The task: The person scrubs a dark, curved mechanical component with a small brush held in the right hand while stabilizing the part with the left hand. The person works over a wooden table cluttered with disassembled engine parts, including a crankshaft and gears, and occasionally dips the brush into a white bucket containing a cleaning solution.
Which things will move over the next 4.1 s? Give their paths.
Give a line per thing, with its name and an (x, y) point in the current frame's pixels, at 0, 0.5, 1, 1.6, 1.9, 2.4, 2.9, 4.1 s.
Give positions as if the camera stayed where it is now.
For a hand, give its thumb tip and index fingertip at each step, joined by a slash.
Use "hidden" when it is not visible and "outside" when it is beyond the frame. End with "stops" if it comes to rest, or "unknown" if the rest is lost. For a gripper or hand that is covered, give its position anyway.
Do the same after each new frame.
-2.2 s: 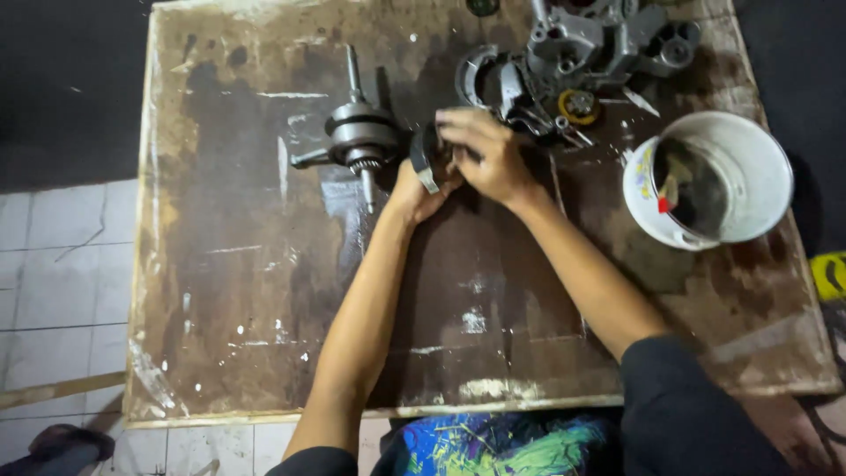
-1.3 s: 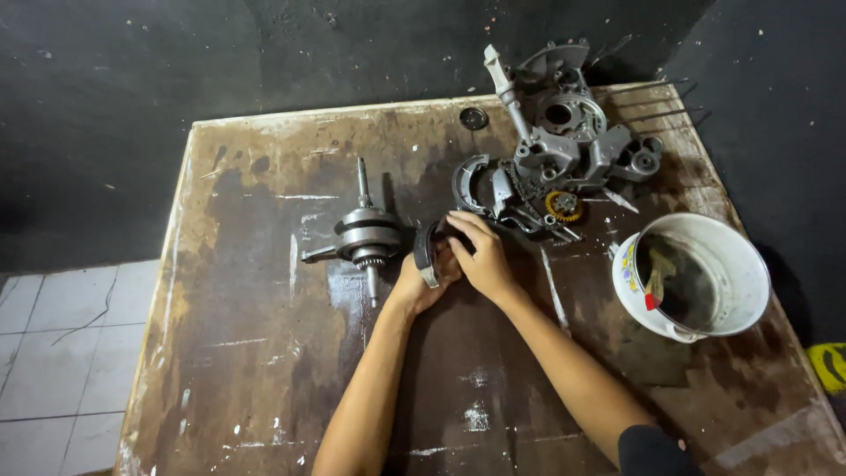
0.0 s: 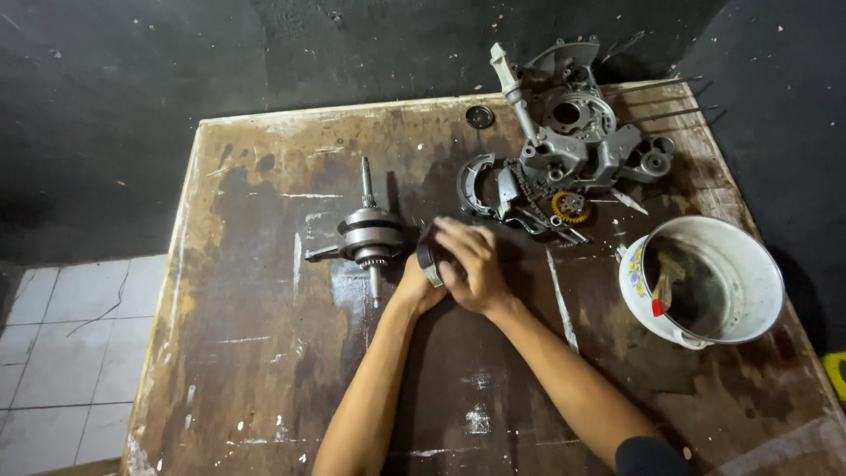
small dark abrasive pad: (431, 233) (433, 234) (443, 229) (445, 229) (443, 230) (433, 233) (426, 256) (452, 238)
right hand: (440, 273)/(436, 240) (448, 263)/(445, 234) (452, 242)/(453, 219) (451, 247)/(454, 219) (451, 244)/(453, 220) (445, 267)/(441, 242) (437, 297)/(434, 265) (449, 254)/(449, 241)

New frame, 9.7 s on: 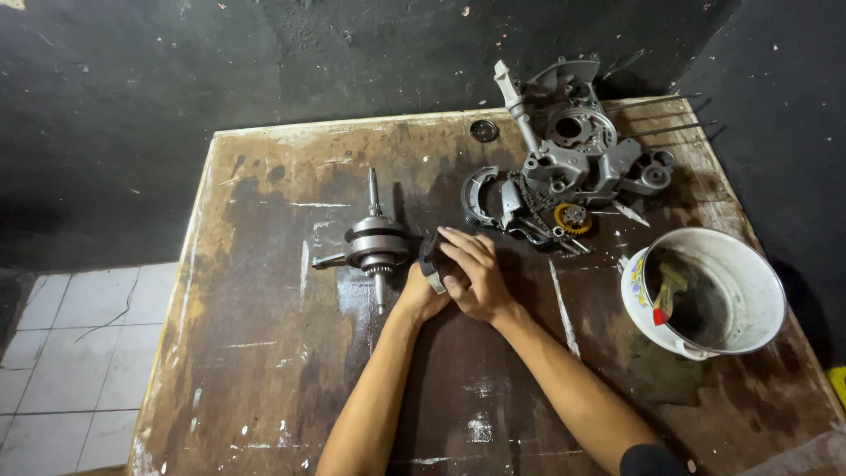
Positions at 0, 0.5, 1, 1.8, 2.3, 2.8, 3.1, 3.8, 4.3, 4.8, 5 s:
small dark abrasive pad: (431, 245) (432, 247) (430, 248) (432, 240) (446, 233) (429, 243) (431, 237) (426, 242) (436, 235) (423, 253) (423, 265)
right hand: (446, 275)/(443, 242) (448, 275)/(446, 244) (442, 288)/(437, 257) (447, 276)/(444, 232) (448, 258)/(451, 231) (445, 278)/(438, 241) (443, 266)/(445, 232) (440, 277)/(438, 238) (443, 268)/(446, 231) (436, 304)/(426, 264) (438, 303)/(430, 261)

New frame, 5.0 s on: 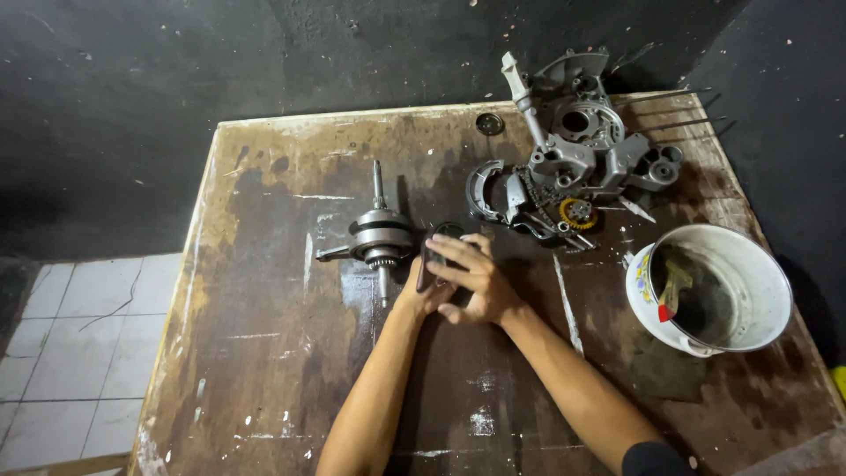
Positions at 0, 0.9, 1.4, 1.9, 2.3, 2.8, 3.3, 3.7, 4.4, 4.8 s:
small dark abrasive pad: (424, 263) (428, 239) (434, 243) (428, 247) (424, 263) (422, 255) (442, 240) (440, 238) stops
left hand: (446, 254)/(454, 249) (436, 238)/(451, 240) (442, 242)/(457, 241) (440, 240)/(454, 244) (437, 245)/(453, 247) (439, 244)/(453, 241) (445, 247)/(460, 245) stops
right hand: (440, 301)/(431, 260) (436, 285)/(438, 242) (440, 275)/(447, 227) (439, 285)/(435, 237) (436, 303)/(431, 258) (435, 291)/(426, 251) (441, 283)/(451, 230) (452, 269)/(453, 230) (445, 274)/(444, 241) (446, 272)/(441, 242)

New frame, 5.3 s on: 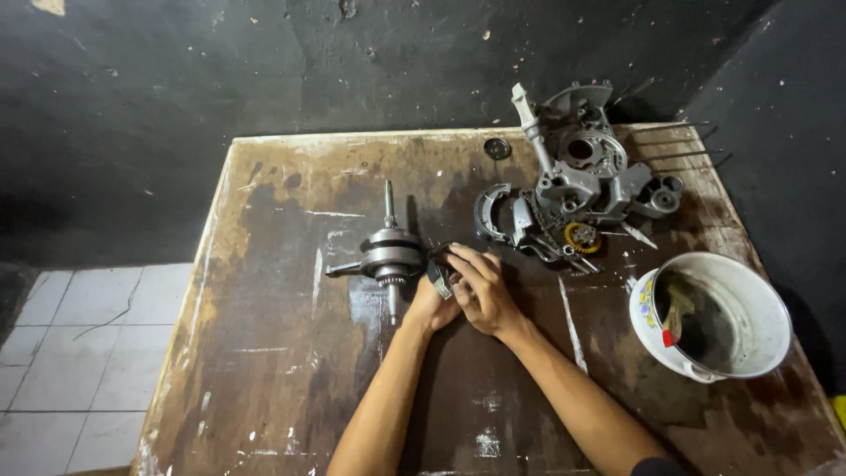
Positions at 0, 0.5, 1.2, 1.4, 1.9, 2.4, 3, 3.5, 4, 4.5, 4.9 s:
small dark abrasive pad: (442, 254) (443, 250) (446, 254) (445, 249) (446, 250) (439, 251) (446, 240) (440, 253) (456, 248) (457, 246) (455, 240)
right hand: (457, 284)/(449, 253) (453, 281)/(452, 249) (457, 280)/(453, 251) (458, 280)/(454, 251) (457, 278)/(456, 243) (458, 293)/(451, 254) (463, 269)/(458, 245) (458, 289)/(452, 257) (461, 276)/(463, 244) stops

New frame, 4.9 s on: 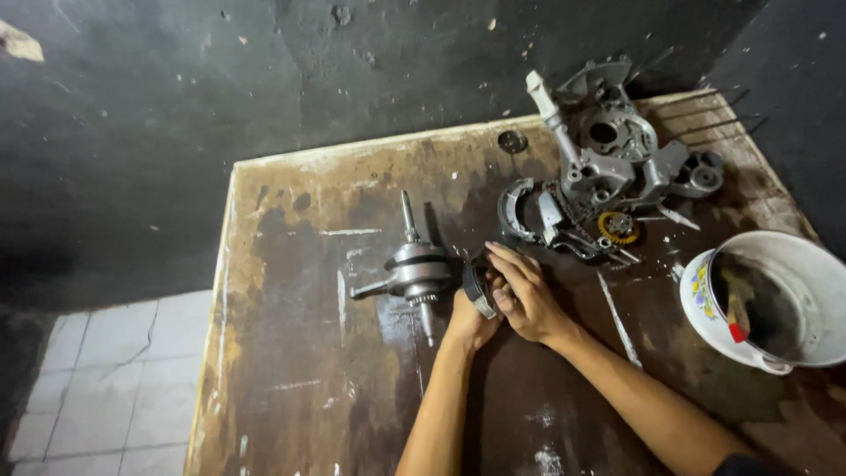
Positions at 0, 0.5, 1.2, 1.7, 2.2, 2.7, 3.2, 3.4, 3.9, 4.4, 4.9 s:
small dark abrasive pad: (485, 259) (480, 263) (473, 266) (470, 271) (483, 257) (471, 272) (489, 257) (470, 267) (471, 260) (476, 251) (467, 263)
right hand: (497, 292)/(491, 253) (493, 293)/(489, 256) (494, 300)/(483, 265) (497, 309)/(481, 273) (493, 283)/(490, 251) (496, 308)/(480, 259) (501, 275)/(496, 263) (492, 290)/(482, 273) (491, 301)/(482, 260) (500, 292)/(481, 259) (495, 308)/(480, 265)

